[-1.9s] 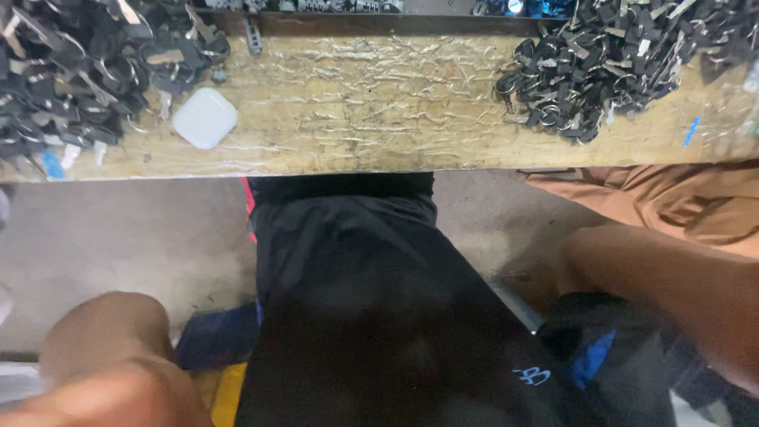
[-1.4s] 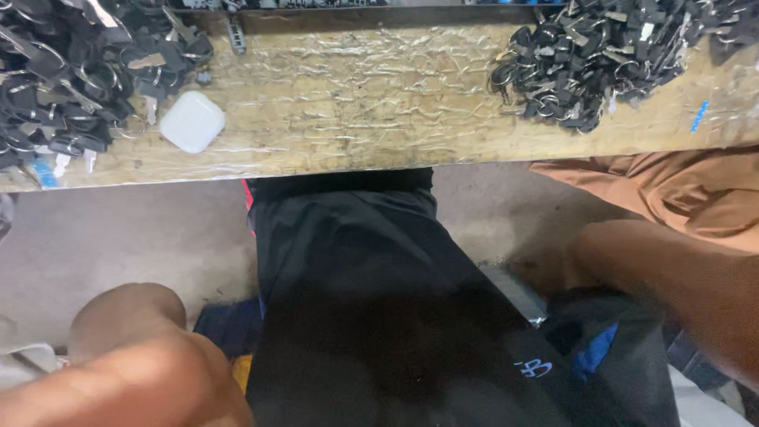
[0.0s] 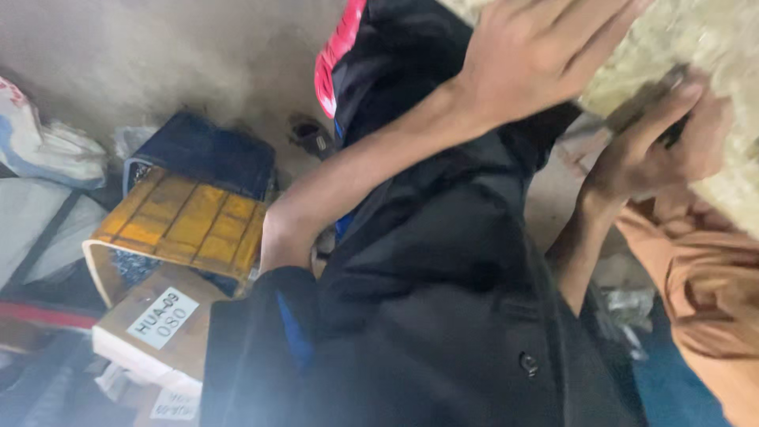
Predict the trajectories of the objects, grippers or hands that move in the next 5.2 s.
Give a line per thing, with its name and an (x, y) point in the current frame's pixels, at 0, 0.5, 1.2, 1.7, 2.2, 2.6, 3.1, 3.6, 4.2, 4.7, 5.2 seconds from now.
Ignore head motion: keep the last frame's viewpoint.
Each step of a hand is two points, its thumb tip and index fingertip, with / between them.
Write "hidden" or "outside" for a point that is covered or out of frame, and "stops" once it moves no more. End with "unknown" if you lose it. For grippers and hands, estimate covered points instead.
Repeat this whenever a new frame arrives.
left hand: (624, 27)/outside (632, 22)/outside outside unknown

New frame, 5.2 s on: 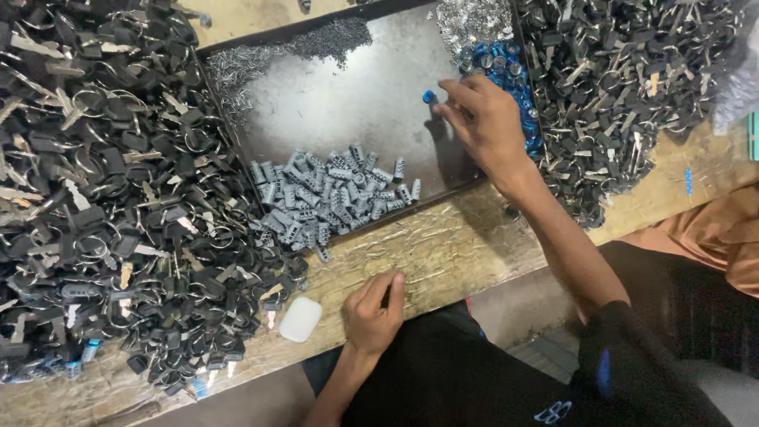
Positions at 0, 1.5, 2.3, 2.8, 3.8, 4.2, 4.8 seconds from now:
bunch of tiny dark springs: (332, 42) (355, 35) (362, 33) (366, 32) (361, 52) stops
right hand: (431, 102)/(432, 77) (268, 50)/(266, 24) unknown

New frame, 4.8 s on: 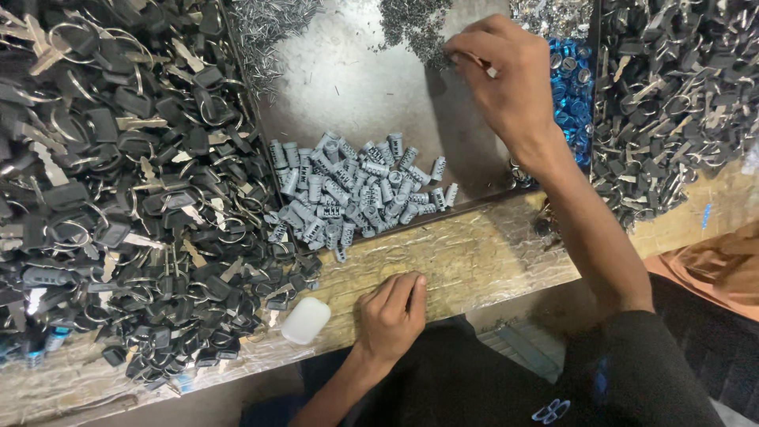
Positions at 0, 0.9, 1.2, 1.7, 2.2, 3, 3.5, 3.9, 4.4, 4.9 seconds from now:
pinch of thin metal pins: hidden hidden hidden (481, 41) (485, 36) (491, 29) stops
left hand: (420, 277)/(418, 277) (422, 275)/(418, 276) (420, 278)/(418, 276) (418, 276)/(417, 273) (415, 275)/(415, 274) (415, 276)/(413, 274) (419, 278)/(417, 276) (421, 278)/(419, 276) (420, 282)/(418, 280) (431, 291)/(436, 293)
right hand: (449, 47)/(436, 32) (245, 38)/outside (272, 34)/outside (472, 32)/(469, 14) (491, 25)/(492, 6) (451, 46)/(449, 32) (519, 18)/(509, 3) outside (498, 46)/(500, 44) (445, 297)/(443, 283)

